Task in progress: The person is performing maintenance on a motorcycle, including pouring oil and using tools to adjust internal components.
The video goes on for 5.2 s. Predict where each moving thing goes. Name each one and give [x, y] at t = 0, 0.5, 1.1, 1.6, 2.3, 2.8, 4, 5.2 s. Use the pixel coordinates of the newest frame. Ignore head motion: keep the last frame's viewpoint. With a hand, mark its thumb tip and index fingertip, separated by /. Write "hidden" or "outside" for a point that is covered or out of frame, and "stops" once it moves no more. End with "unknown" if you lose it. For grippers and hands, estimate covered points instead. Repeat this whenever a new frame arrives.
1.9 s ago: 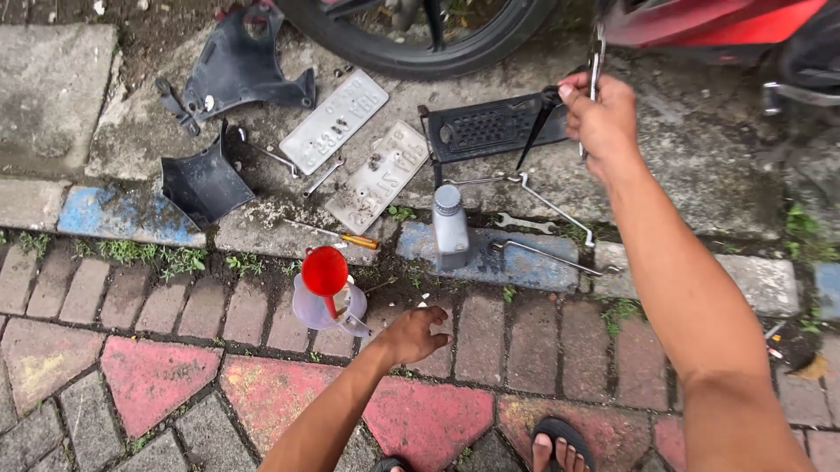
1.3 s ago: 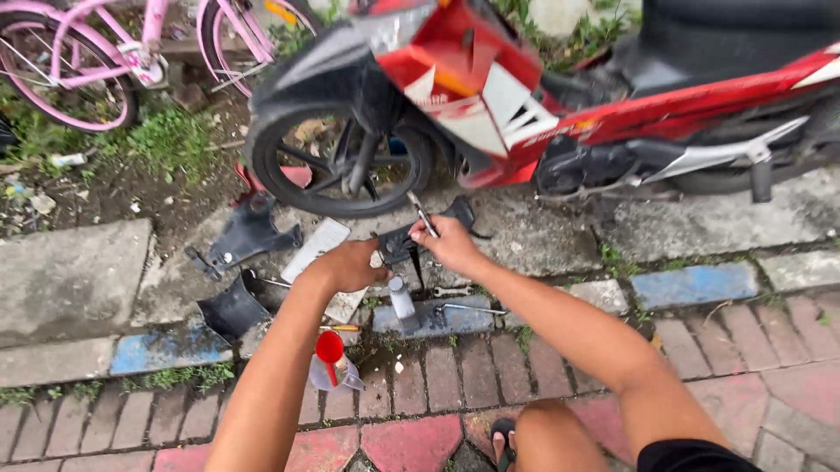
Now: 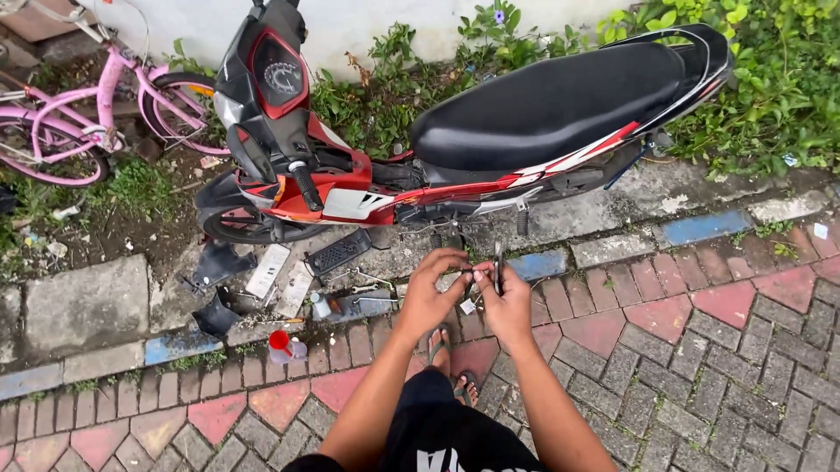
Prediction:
metal pliers: [499, 269] [469, 168] [473, 92] [467, 56] [438, 38] [410, 77] [420, 131] [427, 135]
black oil dipstick cap: [469, 271] [444, 172] hidden hidden [428, 50] hidden hidden hidden
left hand: [470, 277]/[470, 267] [439, 172]/[437, 168] [463, 87]/[460, 87] [459, 47]/[453, 42] [403, 116]/[395, 122] [404, 109]/[393, 121] stops
right hand: [477, 274]/[474, 268] [458, 179]/[453, 170] [473, 96]/[470, 93] [467, 63]/[468, 61] [433, 46]/[433, 46] [412, 82]/[415, 82] [425, 129]/[423, 129] [435, 131]/[436, 136]

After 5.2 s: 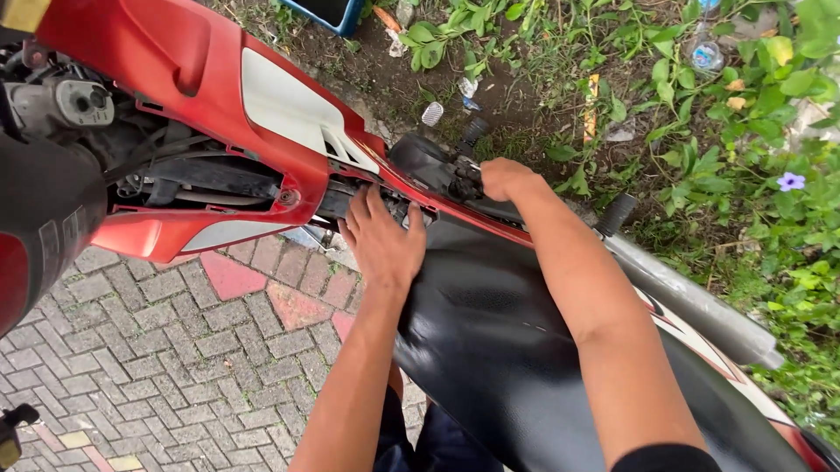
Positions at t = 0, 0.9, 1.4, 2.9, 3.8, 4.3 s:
left hand: [417, 207]/[376, 187] [420, 173]/[406, 157] [422, 176]/[407, 160] [457, 187]/[456, 171] [442, 170]/[449, 166] [414, 166]/[409, 141]
right hand: [486, 184]/[488, 178] [482, 191]/[493, 185] [486, 186]/[496, 178] [470, 169]/[465, 179] [461, 192]/[469, 191] [453, 182]/[468, 190]

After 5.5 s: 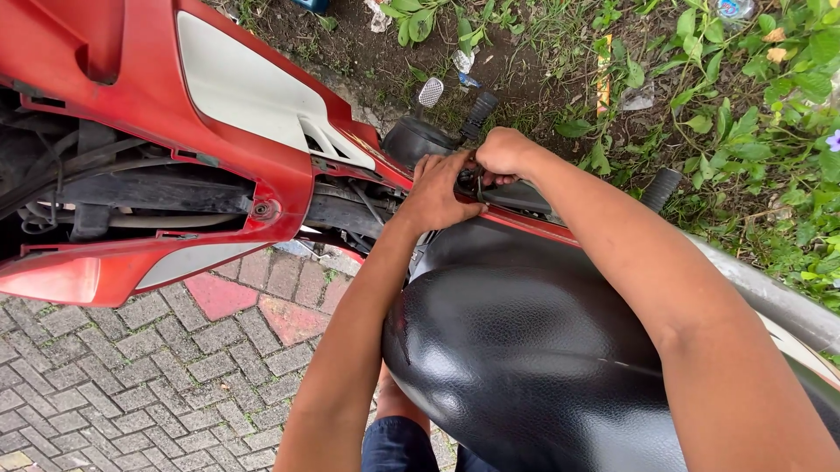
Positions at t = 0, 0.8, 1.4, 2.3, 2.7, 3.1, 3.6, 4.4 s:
left hand: [483, 208]/[470, 151] [487, 180]/[468, 141] [491, 187]/[477, 132] [485, 183]/[484, 146] [484, 188]/[477, 173] [483, 187]/[475, 169] [482, 184]/[470, 167] [475, 173]/[466, 180]
right hand: [483, 160]/[484, 175] [483, 166]/[483, 178] [469, 183]/[489, 161] [490, 169]/[510, 181] [489, 150]/[495, 173] [486, 160]/[487, 179] [488, 180]/[488, 163] [469, 157]/[484, 167]

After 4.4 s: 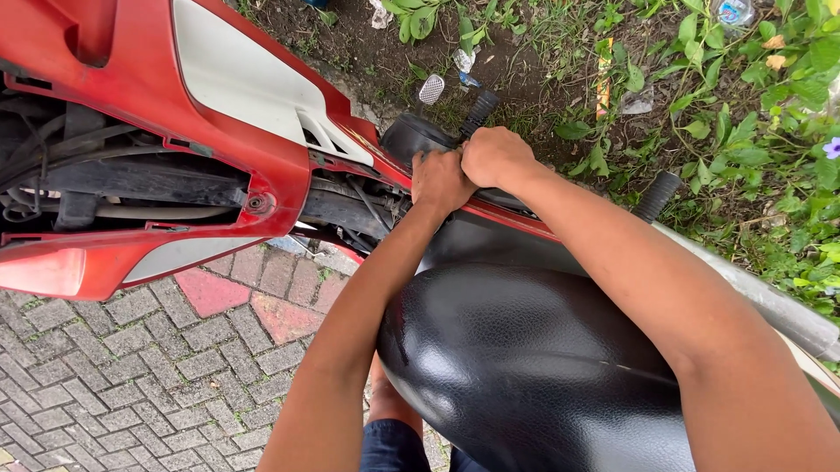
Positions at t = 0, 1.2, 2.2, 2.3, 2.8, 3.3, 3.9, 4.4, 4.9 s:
left hand: [473, 169]/[465, 176] [479, 177]/[466, 171] [426, 174]/[441, 147] [429, 172]/[443, 146] [407, 169]/[406, 146] stops
right hand: [467, 152]/[482, 164] [482, 169]/[486, 170] [461, 165]/[486, 184] [464, 166]/[488, 182] [496, 192]/[506, 192] [506, 192]/[506, 184] [503, 205]/[500, 198] [504, 204]/[500, 197] [462, 169]/[468, 182]

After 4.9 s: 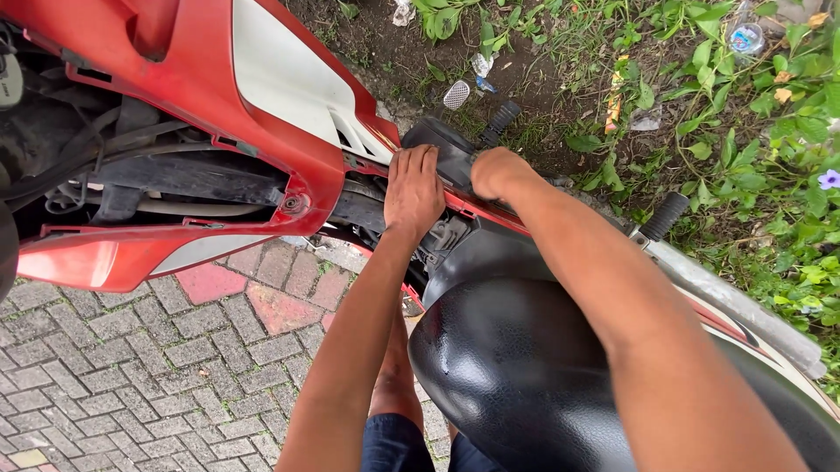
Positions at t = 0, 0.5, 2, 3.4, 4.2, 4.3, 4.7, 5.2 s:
right hand: [483, 173]/[487, 186] [518, 171]/[528, 181] [520, 197]/[525, 191] [516, 197]/[527, 193] [511, 197]/[520, 190] [512, 198]/[521, 191] [508, 196]/[513, 193] [524, 191]/[531, 183]

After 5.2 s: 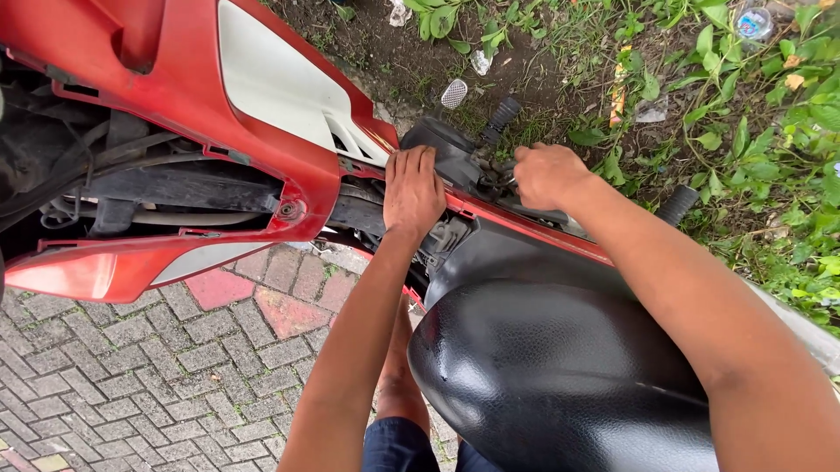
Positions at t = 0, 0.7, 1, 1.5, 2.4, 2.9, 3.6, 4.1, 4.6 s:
right hand: [522, 192]/[529, 183] [511, 200]/[518, 195] [507, 192]/[516, 202] [515, 187]/[522, 185] [508, 195]/[515, 184] [513, 201]/[512, 187] [509, 184]/[515, 173] [514, 184]/[521, 189] [520, 190]/[521, 194]

